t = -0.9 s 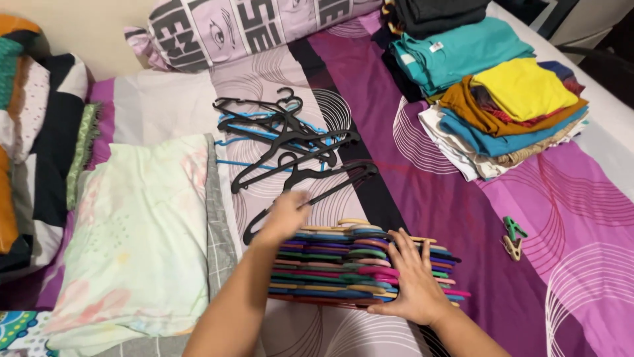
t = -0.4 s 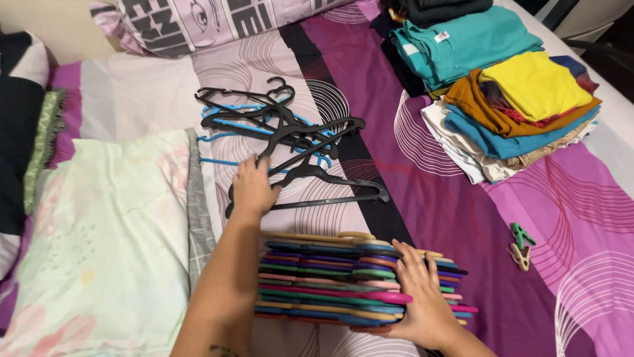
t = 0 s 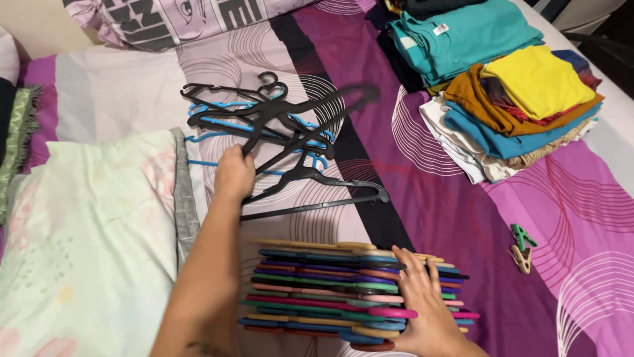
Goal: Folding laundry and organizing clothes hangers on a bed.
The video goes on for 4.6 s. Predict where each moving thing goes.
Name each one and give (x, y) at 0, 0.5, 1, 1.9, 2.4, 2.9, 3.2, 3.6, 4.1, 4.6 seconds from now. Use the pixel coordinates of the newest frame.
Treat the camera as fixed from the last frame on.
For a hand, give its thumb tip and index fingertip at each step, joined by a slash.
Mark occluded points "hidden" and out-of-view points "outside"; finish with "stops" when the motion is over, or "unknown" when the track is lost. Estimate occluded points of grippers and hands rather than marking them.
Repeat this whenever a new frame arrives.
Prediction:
stack of multicolored hangers: (349, 294) (349, 291) (358, 292) (354, 293) (358, 295) (354, 301) (347, 281) (357, 282) (355, 281) (350, 279)
black plastic hanger: (305, 188) (305, 188) (349, 188) (318, 173) (360, 236) (367, 257) (365, 241) hidden hidden hidden
black plastic hanger: (292, 127) (300, 161) (351, 179) (315, 166) (358, 227) (364, 249) (363, 233) hidden hidden hidden
black plastic hanger: (260, 125) (260, 125) (300, 161) (309, 161) (347, 223) (365, 248) (363, 231) hidden hidden hidden
thin black hanger: (243, 101) (243, 101) (243, 101) (243, 101) (243, 101) (243, 101) (243, 101) (243, 101) (271, 107) (268, 155)
light blue hanger: (258, 120) (258, 120) (258, 120) (258, 120) (258, 120) (258, 120) (258, 120) (258, 120) (275, 129) (275, 167)
left hand: (254, 159)/(243, 153) (271, 167)/(269, 156) (313, 173)/(313, 173) (267, 201)/(271, 180) (303, 227)/(315, 213) (331, 239)/(324, 240) (329, 233)/(326, 231) (281, 169)/(280, 148) (303, 152)/(309, 147) (295, 192)/(303, 185)
right hand: (371, 338)/(394, 259) (370, 335)/(397, 260) (372, 339)/(397, 268) (371, 345)/(393, 264) (371, 350)/(386, 266) outside/(384, 264) (369, 343)/(368, 260) (374, 337)/(359, 276) (362, 326)/(374, 264) (369, 331)/(353, 281)

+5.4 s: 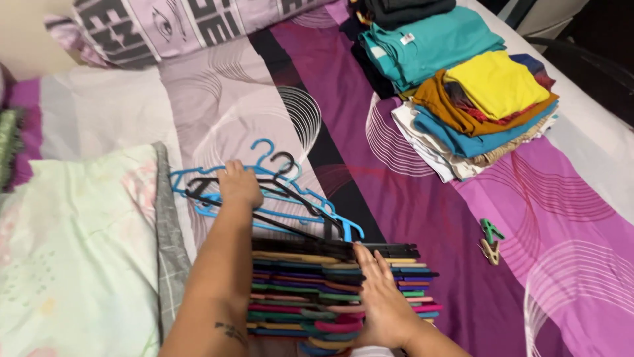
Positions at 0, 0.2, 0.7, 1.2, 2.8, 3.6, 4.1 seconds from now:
stack of multicolored hangers: (332, 296) (334, 294) (330, 297) (333, 287) (377, 298) (380, 176) (382, 177)
thin black hanger: (267, 203) (271, 200) (311, 205) (334, 260) hidden hidden hidden
light blue hanger: (269, 193) (275, 190) (315, 198) (335, 257) (354, 276) (348, 174) (350, 172)
blue plastic hanger: (260, 206) (260, 206) (313, 205) (329, 235) hidden hidden hidden
green clothespin: (491, 231) (491, 231) (491, 231) (491, 231) (491, 231) (474, 246) (464, 254)
left hand: (254, 191)/(247, 170) (252, 187)/(245, 157) (277, 189)/(294, 178) (301, 248)/(304, 221) (353, 331)/(349, 311) (373, 178)/(364, 175) (369, 176)/(344, 177)
right hand: (348, 335)/(354, 270) (349, 343)/(348, 270) (352, 343)/(356, 290) (343, 353)/(344, 262) unknown

